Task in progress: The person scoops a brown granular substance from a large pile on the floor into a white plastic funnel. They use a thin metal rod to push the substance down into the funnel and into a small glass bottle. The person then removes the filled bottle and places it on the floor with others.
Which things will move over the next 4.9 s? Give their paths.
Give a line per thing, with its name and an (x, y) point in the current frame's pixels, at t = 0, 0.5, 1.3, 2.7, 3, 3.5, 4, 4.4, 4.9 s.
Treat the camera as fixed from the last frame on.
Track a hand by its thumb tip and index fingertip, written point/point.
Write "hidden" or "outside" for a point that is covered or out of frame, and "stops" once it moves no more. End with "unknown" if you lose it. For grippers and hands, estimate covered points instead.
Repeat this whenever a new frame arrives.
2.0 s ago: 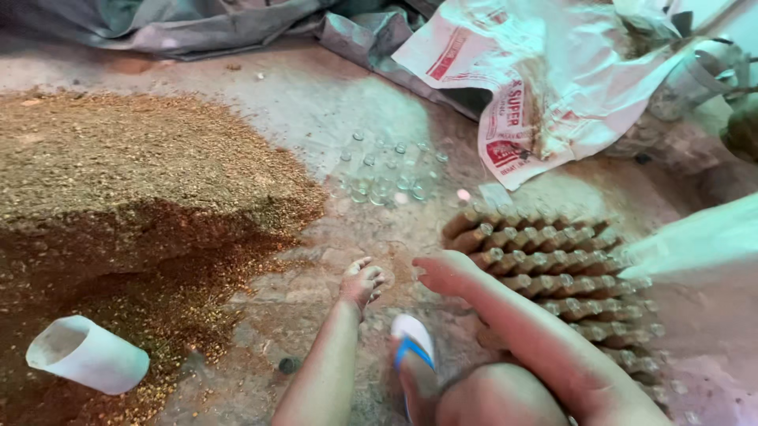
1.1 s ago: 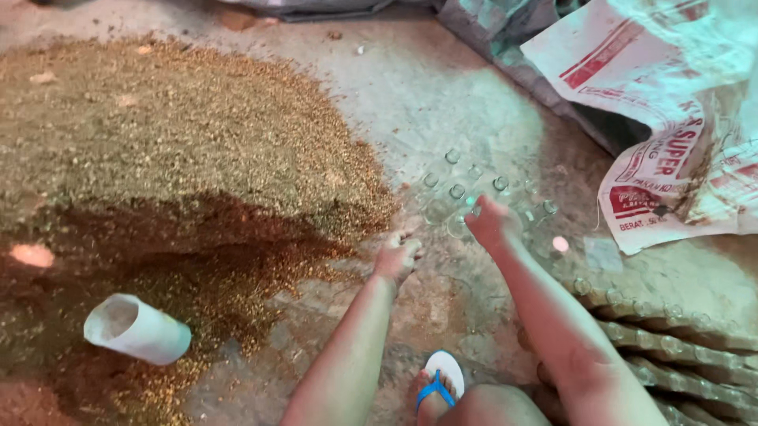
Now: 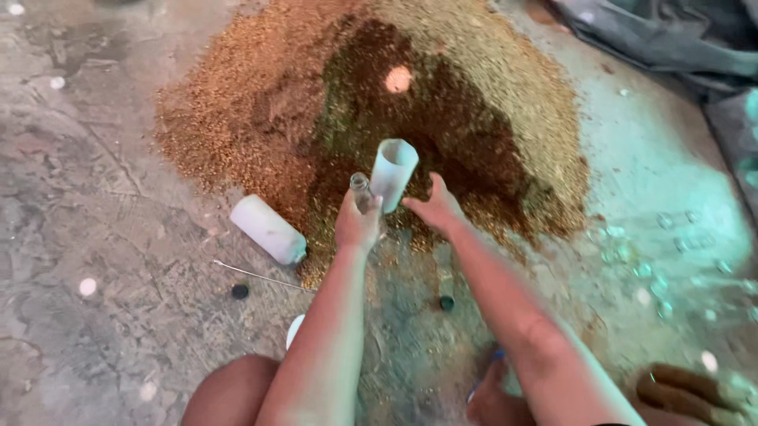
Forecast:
white plastic funnel: (392, 174) (378, 187) (356, 223) (386, 144) (382, 160) (383, 188) (386, 185) (379, 187) (373, 184)
small clear glass bottle: (362, 199) (339, 209) (322, 217) (375, 222) (374, 228) (371, 251) (373, 241) (363, 241) (363, 241)
left hand: (382, 197)/(367, 193) (360, 209)/(345, 211) (334, 219)/(322, 220) (382, 222)/(370, 213) (378, 218)/(373, 215) (383, 241)/(373, 231) (359, 208)/(367, 216) (337, 173)/(338, 168) (398, 194)/(347, 150)
right hand: (406, 199)/(432, 173) (367, 208)/(399, 173) (339, 224)/(369, 199) (373, 162)/(394, 119) (374, 187)/(386, 141) (368, 212)/(389, 164) (369, 209)/(393, 156) (360, 214)/(391, 166) (410, 213)/(414, 199)

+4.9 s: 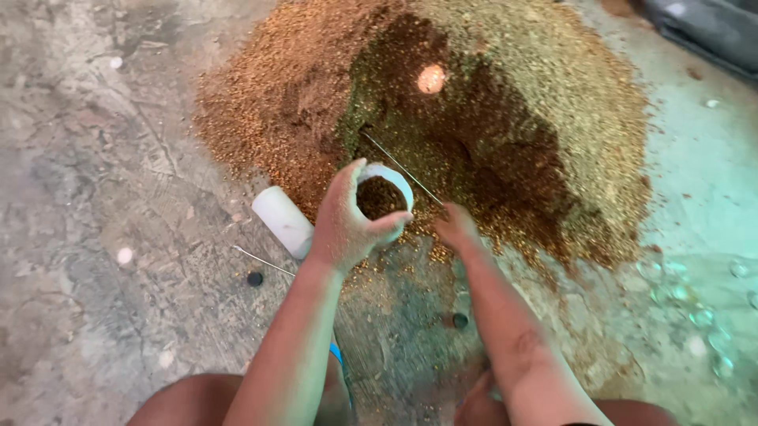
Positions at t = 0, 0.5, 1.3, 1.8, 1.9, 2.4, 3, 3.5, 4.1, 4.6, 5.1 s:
white plastic funnel: (384, 199) (382, 191) (384, 205) (394, 204) (398, 206) (390, 204) stops
thin metal rod with loop handle: (405, 172) (406, 169) (429, 231) (335, 334) (333, 357) (361, 269) (384, 263) (362, 299) (380, 298) (341, 358) (368, 335)
left hand: (409, 213)/(363, 160) (414, 213)/(369, 156) (409, 227)/(362, 163) (419, 223)/(377, 160) (422, 227)/(384, 164) (413, 221)/(378, 160) (419, 219)/(384, 159) (419, 222)/(383, 160) (419, 222)/(385, 159) (428, 225)/(398, 164) (412, 222)/(384, 167)
right hand: (437, 220)/(443, 205) (450, 212)/(458, 220) (521, 100)/(525, 97) (393, 169)/(404, 163) (397, 179)/(409, 181) (401, 143)/(398, 147) (417, 141)/(409, 143) (390, 170)/(382, 168) (412, 160)/(410, 177) (389, 204)/(392, 204) (402, 182)/(407, 181)

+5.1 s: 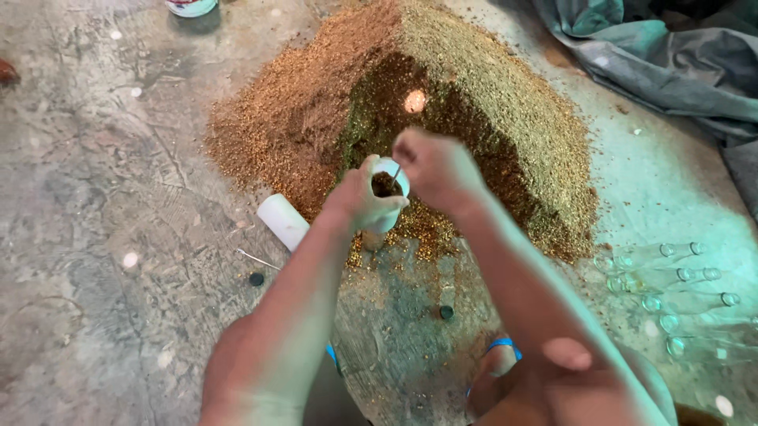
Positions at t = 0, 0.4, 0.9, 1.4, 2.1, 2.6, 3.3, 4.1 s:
right hand: (398, 160)/(401, 161) (389, 190)/(392, 189) (405, 153)/(399, 151) (396, 148)/(398, 139) (396, 159)/(394, 149) (410, 147)/(404, 135) (401, 155)/(403, 149) (396, 163)/(397, 148)

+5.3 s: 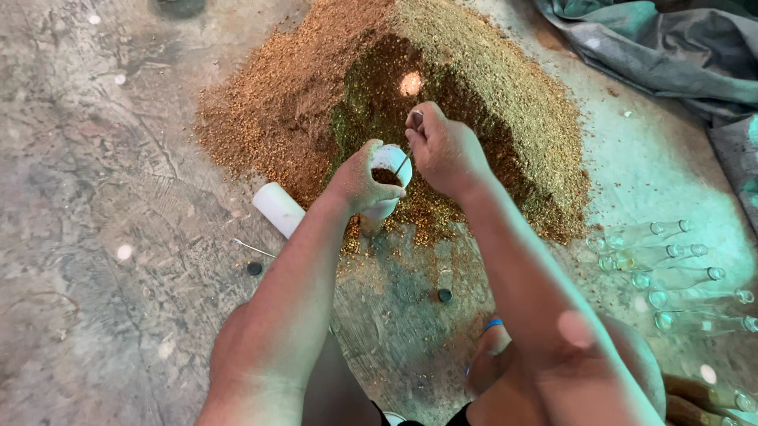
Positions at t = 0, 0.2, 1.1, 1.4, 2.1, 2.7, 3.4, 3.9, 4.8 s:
left hand: (409, 192)/(383, 144) (411, 194)/(386, 145) (405, 196)/(381, 146) (407, 198)/(383, 146) (408, 197)/(386, 145) (409, 198)/(388, 148) (401, 202)/(392, 159) (408, 199)/(388, 148) (402, 203)/(394, 156)
right hand: (411, 135)/(414, 129) (408, 138)/(410, 137) (396, 141)/(399, 132) (407, 139)/(407, 136) (421, 123)/(421, 118) (403, 138)/(404, 136) (419, 126)/(412, 126) (412, 140)/(412, 139) (426, 110)/(423, 114)

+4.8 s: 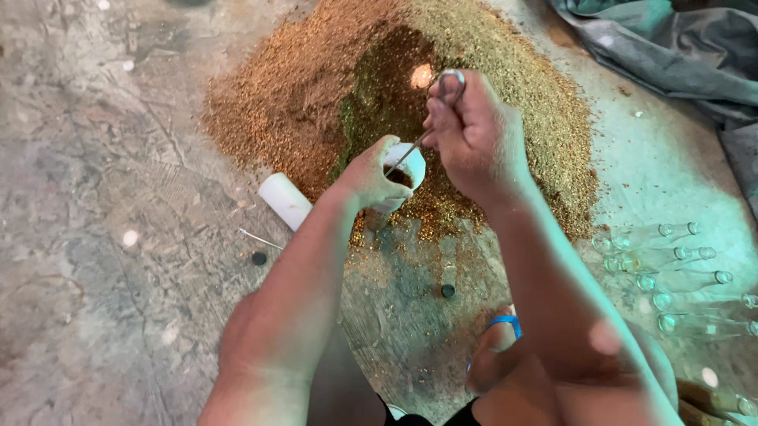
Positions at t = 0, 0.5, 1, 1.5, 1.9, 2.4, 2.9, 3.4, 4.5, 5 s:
thin metal rod with loop handle: (417, 143) (409, 157) (421, 140) (405, 167) (408, 162) (402, 159) (405, 152) (412, 151) (402, 159) (403, 163)
left hand: (410, 196)/(403, 148) (413, 194)/(398, 142) (405, 194)/(388, 142) (411, 194)/(393, 143) (411, 189)/(387, 137) (410, 186)/(388, 137) (411, 186)/(387, 137) (411, 189)/(390, 139) (413, 191)/(391, 140) (410, 192)/(399, 149)
right hand: (440, 100)/(437, 104) (414, 132)/(417, 128) (442, 104)/(444, 105) (405, 143)/(410, 139) (409, 151)/(408, 139) (406, 135)/(403, 137) (412, 124)/(410, 126) (421, 123)/(418, 120) (403, 131)/(403, 128) (401, 155)/(395, 151)

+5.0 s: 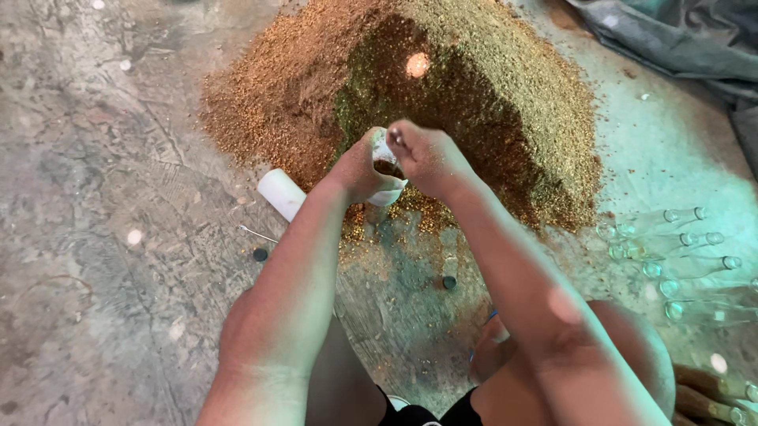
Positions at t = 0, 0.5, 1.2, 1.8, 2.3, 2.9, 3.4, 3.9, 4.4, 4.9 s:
thin metal rod with loop handle: (397, 156) (395, 156) (397, 154) (410, 131) (401, 155) (403, 153) (404, 152) (397, 157) (394, 156) hidden
right hand: (394, 148)/(389, 144) (397, 124)/(401, 139) (394, 129)/(398, 134) (444, 66)/(428, 78) (399, 123)/(396, 136) (402, 115)/(398, 129) (403, 131)/(398, 146) (391, 144)/(389, 156) (393, 134)/(394, 148) (389, 160)/(402, 168)

